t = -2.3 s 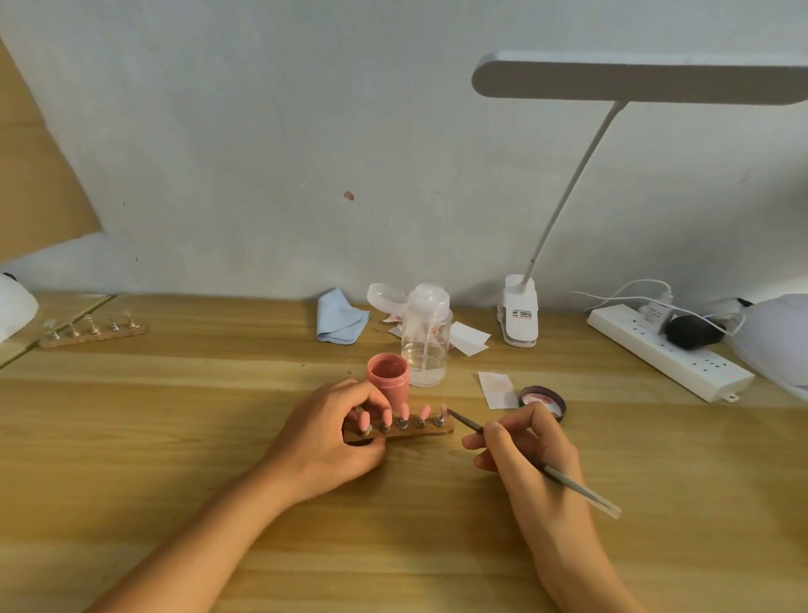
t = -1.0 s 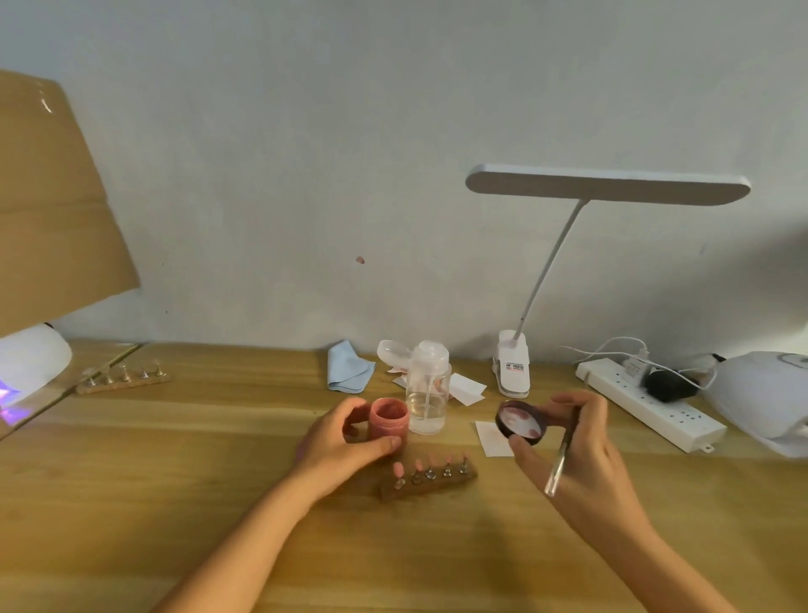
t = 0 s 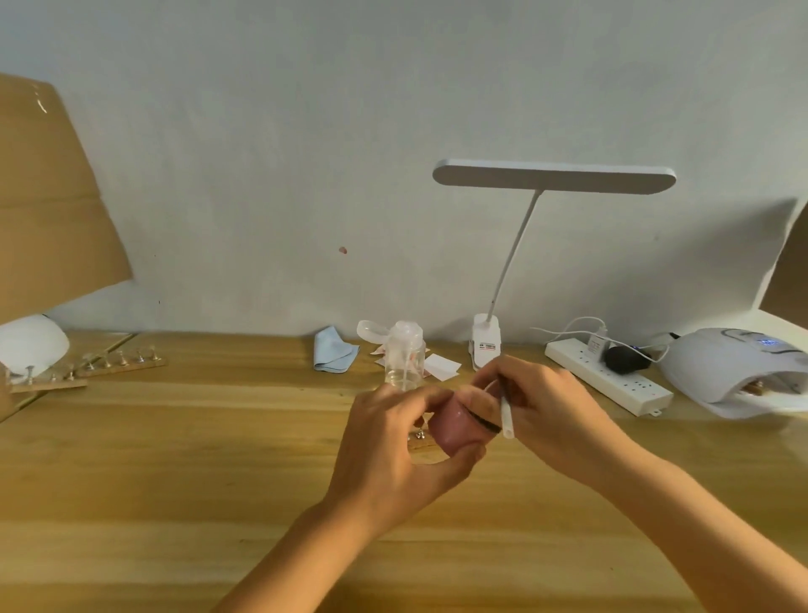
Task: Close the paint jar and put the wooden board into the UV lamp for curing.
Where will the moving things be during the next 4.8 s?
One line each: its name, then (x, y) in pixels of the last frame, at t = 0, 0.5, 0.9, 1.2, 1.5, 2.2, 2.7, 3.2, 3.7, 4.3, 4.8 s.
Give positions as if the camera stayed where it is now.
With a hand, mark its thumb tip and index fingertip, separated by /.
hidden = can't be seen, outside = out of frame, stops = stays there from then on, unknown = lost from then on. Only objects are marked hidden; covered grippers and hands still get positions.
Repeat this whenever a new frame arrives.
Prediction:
pink paint jar: (458, 426) (338, 394) (364, 400) stops
black jar lid: (480, 411) (340, 375) (364, 383) stops
thin nail brush: (504, 402) (488, 405) (451, 399) stops
wooden board with pink fake nails: (419, 439) (419, 439) (419, 439) (419, 439) (412, 449) outside (759, 399) (745, 397) stops
wooden board with fake nails: hidden hidden hidden hidden hidden hidden hidden hidden hidden (790, 403) outside
left hand: (482, 452)/(463, 404) (354, 401)/(331, 379) (366, 412)/(349, 376) (358, 417)/(348, 391) (338, 418)/(335, 394) (576, 408)/(575, 427) (620, 403)/(607, 421) (633, 411)/(615, 427) stops
right hand: (458, 394)/(471, 398) (488, 397)/(469, 381) (452, 396)/(431, 378) (451, 440)/(430, 416) (437, 455)/(442, 439) (801, 434)/(805, 451) (747, 404)/(769, 407) (768, 344)/(758, 335) outside (771, 402)/(779, 407) outside

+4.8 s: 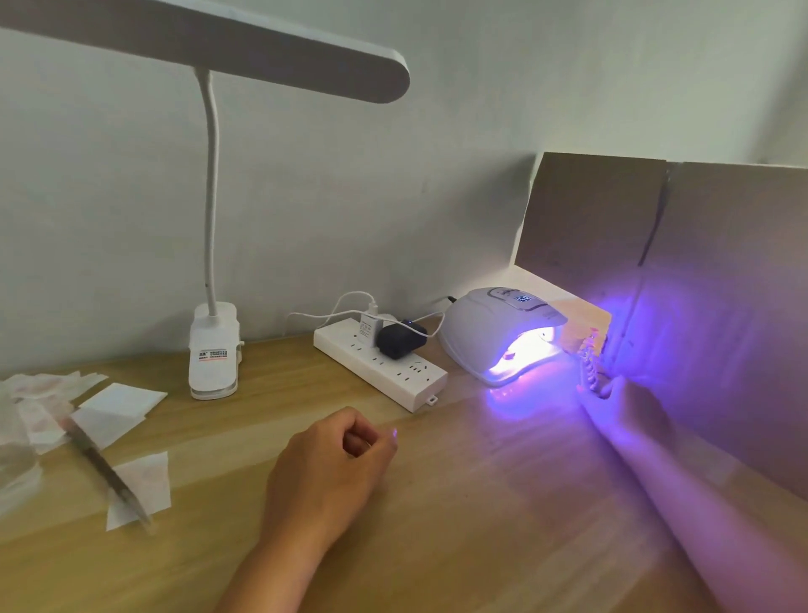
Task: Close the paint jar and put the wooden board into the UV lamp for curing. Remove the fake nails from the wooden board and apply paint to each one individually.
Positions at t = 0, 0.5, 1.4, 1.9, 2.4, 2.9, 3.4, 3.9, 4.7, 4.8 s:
thin nail brush: (106, 470) (106, 470) (106, 470) (165, 430) (214, 396) (210, 437) (225, 428) (57, 482) outside (4, 542)
left hand: (394, 423)/(377, 448) (394, 424)/(377, 446) outside unknown
right hand: (582, 391)/(596, 408) (559, 376)/(581, 378) (97, 534)/(125, 494) unknown

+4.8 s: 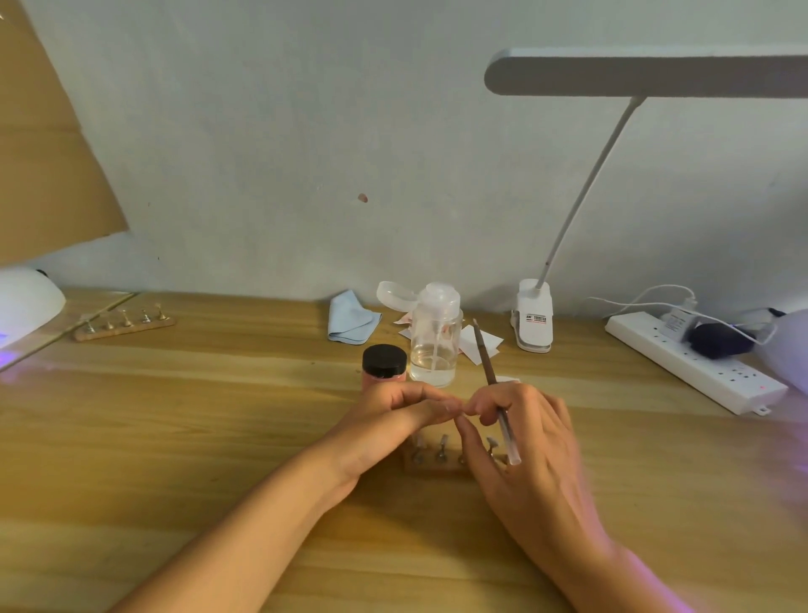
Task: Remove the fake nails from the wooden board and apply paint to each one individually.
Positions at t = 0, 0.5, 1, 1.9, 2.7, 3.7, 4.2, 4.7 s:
thin nail brush: (495, 392) (493, 390) (484, 400) (474, 401) (477, 400) (555, 370) (562, 366) (552, 366)
wooden board with clear fake nails: (449, 464) (449, 464) (449, 464) (449, 464) (449, 464) (473, 461) (476, 464) (469, 463)
left hand: (459, 404)/(467, 408) (463, 403)/(468, 409) (456, 410)/(451, 417) (458, 430)/(454, 428) (442, 409)/(452, 433) (466, 467)/(461, 449) (485, 466)/(478, 366) (427, 472)/(422, 442)
right hand: (462, 426)/(477, 412) (463, 423)/(473, 409) (453, 433)/(467, 416) (454, 452)/(463, 421) (448, 447)/(466, 423) (525, 419)/(534, 382) (532, 404)/(544, 380) (522, 384)/(532, 384)

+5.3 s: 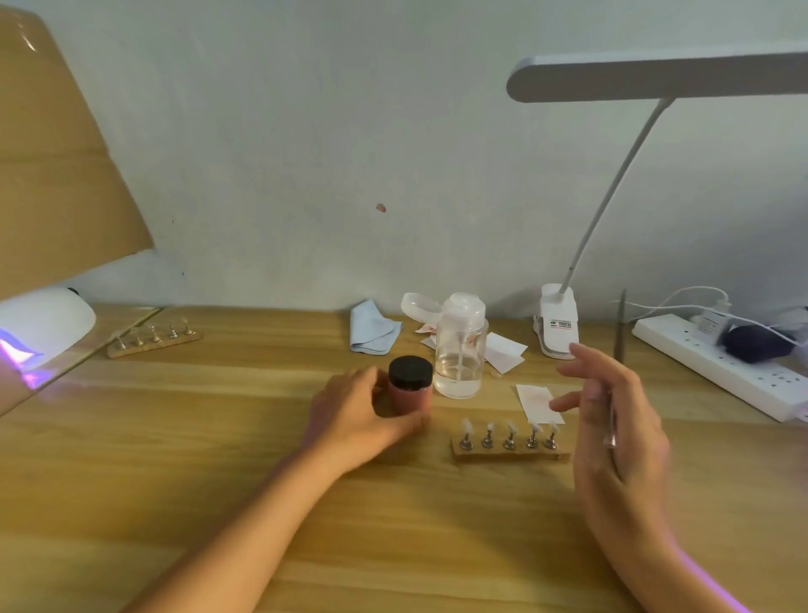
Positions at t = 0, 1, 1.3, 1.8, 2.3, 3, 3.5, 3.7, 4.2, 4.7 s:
pink paint jar: (410, 392) (503, 451) (505, 469) (523, 466) (401, 406) (411, 418) (417, 416) (415, 417) (428, 425) (431, 424)
black jar lid: (410, 372) (538, 430) (533, 434) (556, 418) (651, 408) (640, 436) stops
thin nail brush: (616, 379) (574, 340) (567, 351) (615, 348) (757, 377) (760, 390) (527, 445) (525, 483) (484, 474) (499, 464)
left hand: (438, 412)/(397, 377) (518, 476)/(494, 413) (533, 491)/(510, 466) (520, 415)/(565, 452) (430, 429)/(404, 390) (431, 446)/(411, 392) (434, 445)/(417, 393) (433, 445)/(414, 394) (446, 457)/(425, 400) (439, 456)/(427, 400)
right hand: (592, 383)/(571, 351) (528, 428)/(534, 419) (558, 433)/(535, 442) (573, 420)/(548, 426) (613, 435)/(663, 403) (617, 433)/(691, 372) (532, 441)/(501, 424) (493, 476)/(493, 464) (464, 469)/(459, 460) (472, 470)/(472, 455)

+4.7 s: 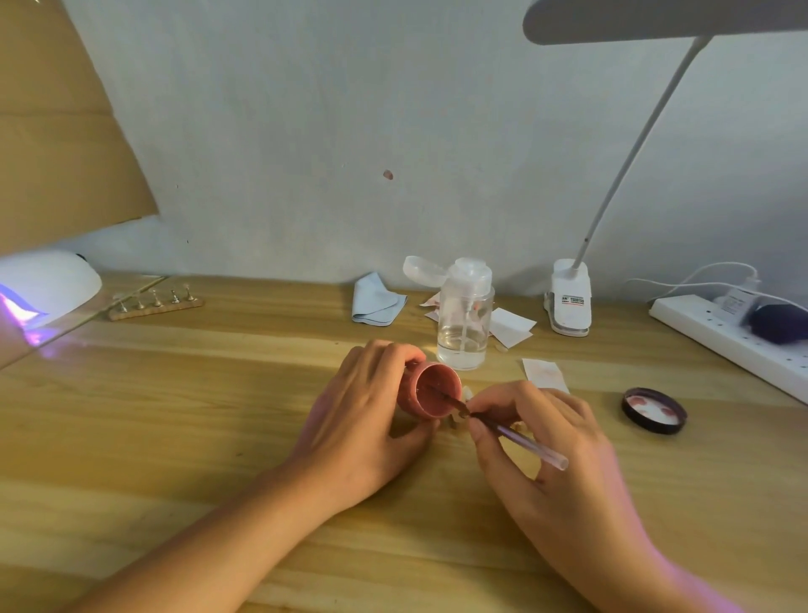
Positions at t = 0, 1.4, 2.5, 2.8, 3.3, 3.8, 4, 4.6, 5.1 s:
pink paint jar: (431, 391) (419, 364) stops
thin nail brush: (499, 427) (603, 416) (591, 427) (622, 427) (612, 431) (558, 367) (485, 319) (557, 385) (558, 439)
wooden board with clear fake nails: (503, 425) (503, 425) (503, 425) (503, 425) (497, 396) (479, 391) stops
fake nail on a metal stand: hidden (469, 411) (461, 415) (461, 413) (443, 417) stops
left hand: (437, 424)/(426, 365) (481, 423)/(473, 414) (474, 430)/(463, 421) (471, 426)/(462, 413) (459, 437)/(452, 426) (446, 429)/(444, 430) stops
right hand: (470, 434)/(470, 417) (540, 395)/(531, 392) (509, 410)/(516, 422) (531, 402)/(530, 406) (532, 390)/(529, 396) (505, 365)/(502, 357) (456, 325)/(455, 334) (496, 377)/(496, 372) (485, 427)/(490, 421)

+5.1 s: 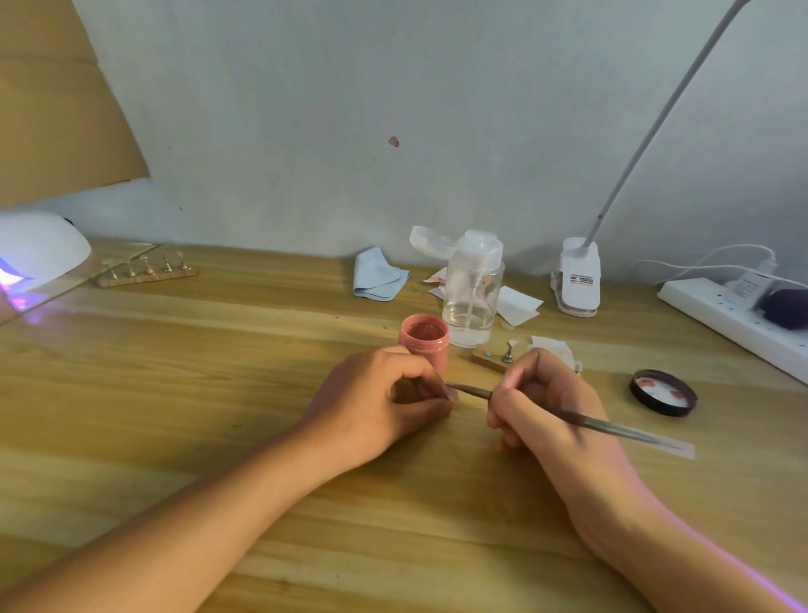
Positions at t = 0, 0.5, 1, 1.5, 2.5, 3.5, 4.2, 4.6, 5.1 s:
thin nail brush: (572, 418) (585, 419) (608, 415) (565, 352) (587, 410) (606, 415) (575, 416) stops
left hand: (455, 408)/(447, 407) (453, 412)/(446, 406) (453, 410)/(440, 407) (459, 402)/(449, 409) (442, 402)/(437, 400) (449, 396)/(451, 391) (443, 396)/(450, 402) stops
right hand: (494, 405)/(499, 399) (502, 398)/(509, 401) (518, 393)/(531, 407) (498, 345)/(493, 334) (501, 384)/(508, 392) (511, 371)/(514, 375) (493, 396)/(500, 397) (497, 394)/(505, 398) (490, 389)/(502, 397)

